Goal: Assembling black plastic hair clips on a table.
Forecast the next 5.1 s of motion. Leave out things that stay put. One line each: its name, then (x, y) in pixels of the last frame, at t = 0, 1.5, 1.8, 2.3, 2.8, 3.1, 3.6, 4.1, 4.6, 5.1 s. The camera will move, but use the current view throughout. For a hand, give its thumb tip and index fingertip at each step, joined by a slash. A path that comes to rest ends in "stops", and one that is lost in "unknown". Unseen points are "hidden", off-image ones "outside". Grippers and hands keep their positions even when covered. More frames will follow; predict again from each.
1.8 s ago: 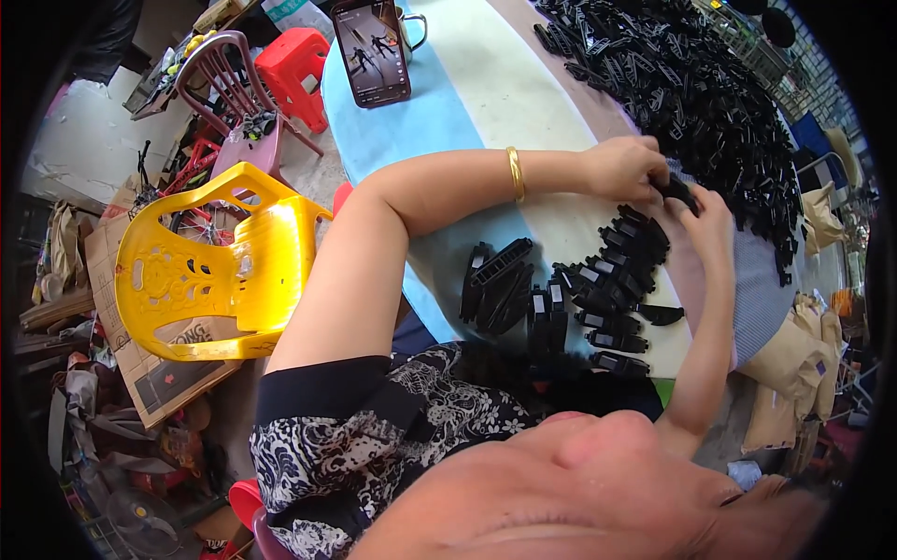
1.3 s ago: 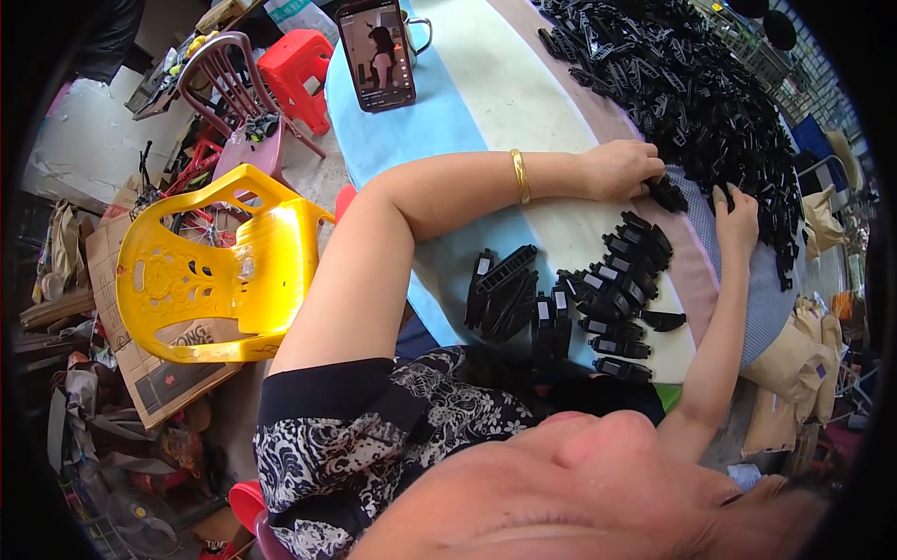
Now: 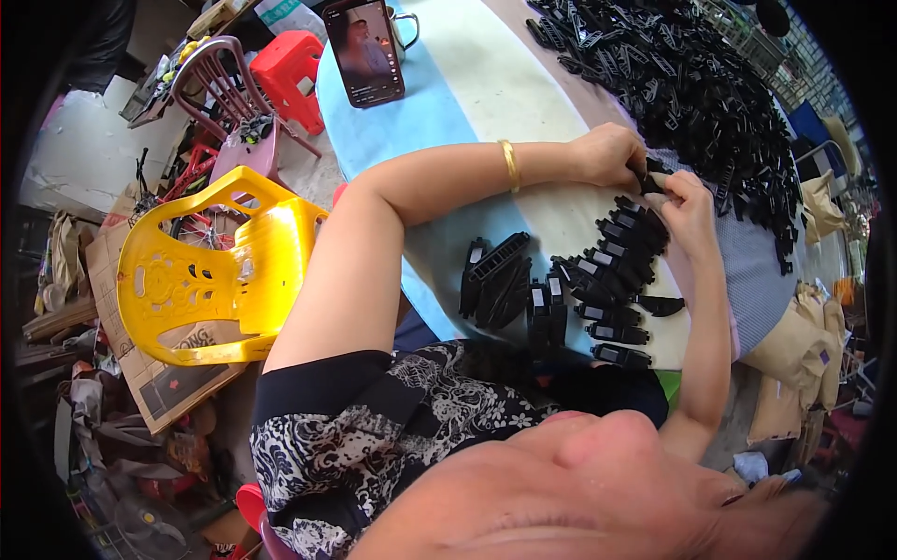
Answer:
black hair clip: (653, 179) (629, 218) stops
black hair clip: hidden (636, 157) (624, 161) (634, 143) (644, 183) (643, 179) (650, 182) (643, 210) stops
small black clip piece: hidden (683, 184) (680, 184) (652, 192) (662, 197) (667, 189) hidden hidden hidden hidden
black hair clip: hidden hidden hidden hidden hidden hidden hidden (641, 116) (643, 171) (641, 172)
left hand: (630, 187)/(632, 174) (626, 167)/(640, 152) (616, 150)/(640, 151) (614, 145)/(618, 133) (620, 181)/(624, 168) (619, 181)/(625, 167) (627, 187)/(625, 171) (624, 115)/(643, 110) (626, 176)/(650, 168) (627, 177)/(634, 162)
right hand: (655, 203)/(655, 184) (690, 192)/(691, 172) (705, 185)/(705, 167) (662, 197)/(654, 183) (672, 219)/(662, 190) (675, 209)/(669, 189) (652, 194)/(653, 178) (682, 193)/(689, 184) (674, 196)/(676, 173) (657, 192)/(659, 174)

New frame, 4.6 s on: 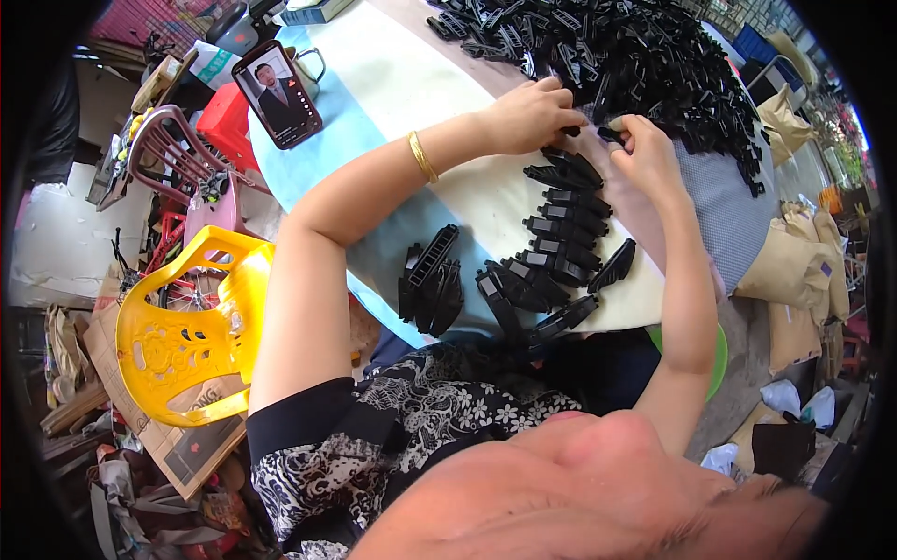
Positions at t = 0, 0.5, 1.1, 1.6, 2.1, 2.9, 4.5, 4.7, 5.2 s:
black hair clip: (570, 130) (561, 129) (566, 141) (573, 173) stops
black hair clip: hidden hidden hidden hidden (580, 92) (560, 122) (580, 138) (579, 155) (583, 167)
left hand: (559, 141)/(582, 125) (559, 141)/(564, 124) (568, 153)/(568, 139) (558, 74)/(579, 59) (562, 113)/(569, 99) (568, 136)/(560, 120) (566, 149)/(568, 135) (565, 156)/(568, 142) (546, 91)/(552, 86)
right hand: (616, 146)/(612, 122) (595, 147)/(592, 129) (602, 156)/(601, 142) (650, 130)/(641, 106) (634, 130)/(626, 114) (632, 140)/(641, 128) (606, 148)/(592, 135) (604, 155)/(593, 145) (627, 122)/(623, 104)

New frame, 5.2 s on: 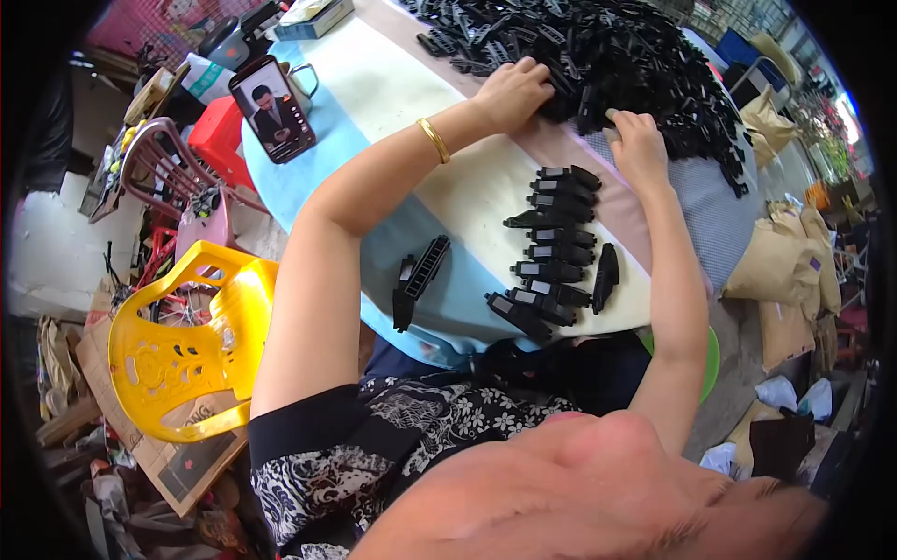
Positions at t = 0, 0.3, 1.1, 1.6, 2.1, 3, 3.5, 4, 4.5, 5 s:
black hair clip: (552, 101) (558, 153) (549, 148) (552, 140) (538, 145) (543, 143) (558, 145) (564, 181) stops
black hair clip: hidden hidden hidden hidden hidden hidden hidden hidden (544, 105) (545, 139)
left hand: (534, 105)/(540, 100) (553, 158)/(563, 143) (559, 157)/(567, 141) (554, 155)/(557, 137) (555, 157)/(563, 141) (545, 149)/(544, 136) (546, 153)/(544, 139) (560, 164)/(559, 149) (535, 114)/(534, 101) (532, 145)/(537, 129)
right hand: (613, 133)/(609, 115) (614, 123)/(618, 106) (615, 120)/(624, 118) (612, 145)/(605, 125) (609, 158)/(597, 141) (592, 153)/(588, 143) (607, 157)/(594, 145) (612, 138)/(607, 130) (627, 124)/(637, 100) (606, 120)/(614, 123)

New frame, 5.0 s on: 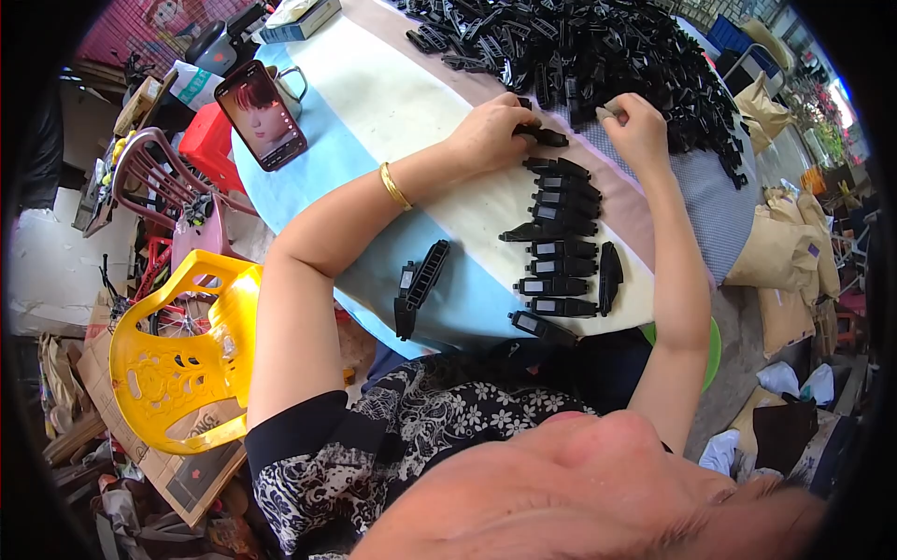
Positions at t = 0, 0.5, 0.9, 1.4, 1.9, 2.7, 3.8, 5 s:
black hair clip: (541, 134) (524, 139) (542, 142) (559, 151) (554, 142) (557, 168) stops
left hand: (526, 140)/(531, 124) (529, 121)/(530, 115) (529, 149)/(532, 131) (541, 155)/(538, 136) (541, 154)/(544, 138) (535, 138)/(546, 123) (539, 120)/(561, 119) (540, 141)/(544, 127)
right hand: (601, 113)/(610, 115) (567, 165)/(555, 147) (589, 166)/(579, 153) (592, 166)/(575, 150) (573, 155)/(569, 134) (600, 133)/(597, 122) (599, 127)/(604, 110) (584, 149)/(582, 133)

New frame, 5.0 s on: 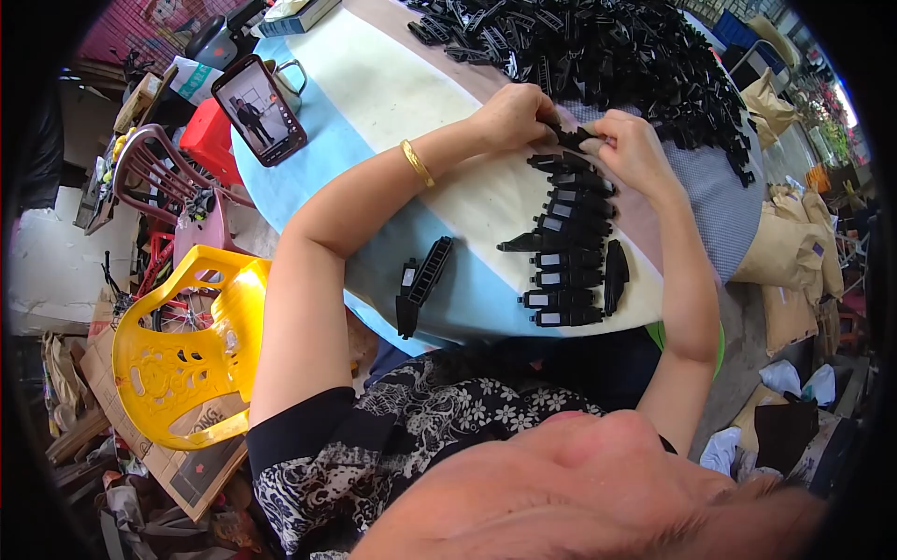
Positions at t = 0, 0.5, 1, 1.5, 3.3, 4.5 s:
pile of black plastic clip parts: (605, 56) (605, 56) (605, 56) (605, 56) (605, 56) (539, 48)
black hair clip: (572, 139) (572, 137) (552, 150) hidden hidden hidden
bunch of assembled black hair clips: (570, 245) (570, 245) (572, 242) (564, 271) hidden hidden
left hand: (544, 136)/(548, 122) (546, 137)/(551, 124) (476, 185)/(481, 153) (555, 277)/(556, 216) (518, 207)/(522, 181) outside
right hand: (589, 144)/(587, 128) (579, 146)/(580, 129) (564, 152)/(551, 138) (566, 216)/(560, 201) (680, 149)/(692, 145) (636, 52)/(633, 64)

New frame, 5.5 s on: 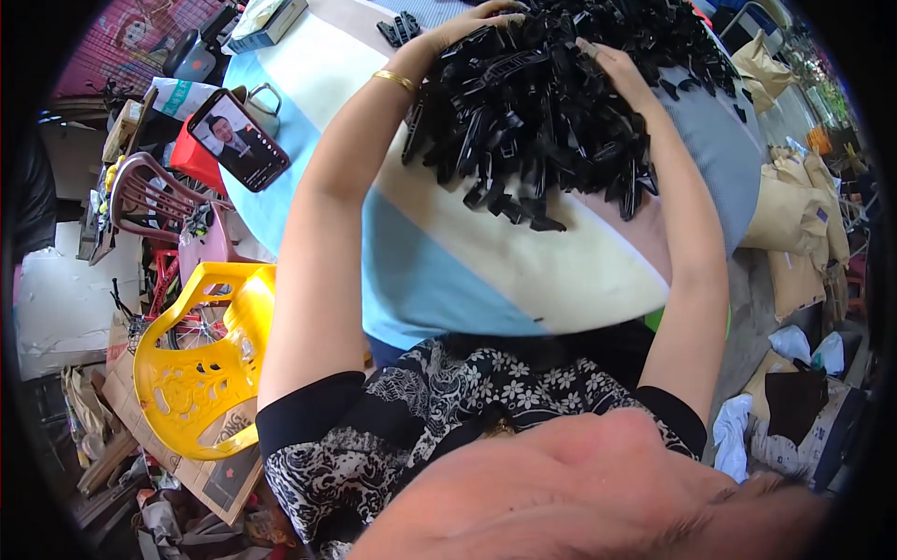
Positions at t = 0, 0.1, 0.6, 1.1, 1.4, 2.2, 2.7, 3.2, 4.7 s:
pile of black plastic clip parts: (533, 101) (531, 108) (539, 155) stops
black hair clip: hidden hidden (536, 264) (565, 276) (556, 285) (570, 286) (556, 311) stops
small black clip piece: hidden hidden (594, 263) (615, 274) (625, 282) hidden hidden hidden hidden
black hair clip: hidden hidden hidden hidden hidden hidden (581, 206) (585, 199) (561, 291)
small black clip piece: hidden hidden hidden (594, 237) (594, 237) (594, 237) (595, 240) (598, 256) hidden
left hand: (514, 18)/(520, 17) (506, 20)/(510, 15) (515, 254)/(534, 230) (544, 294)/(555, 283) (531, 270)/(570, 283) (540, 286)/(546, 272) (550, 211)/(574, 187) (559, 204)/(577, 186) (530, 225)/(556, 191)
right hand: (581, 52)/(572, 47) (588, 57)/(584, 51) (594, 270)/(601, 257) (610, 286)/(619, 263) (625, 293)/(633, 275) (580, 298)/(589, 284) (609, 256)/(607, 234) (607, 271)/(604, 247) (578, 256)/(580, 239)

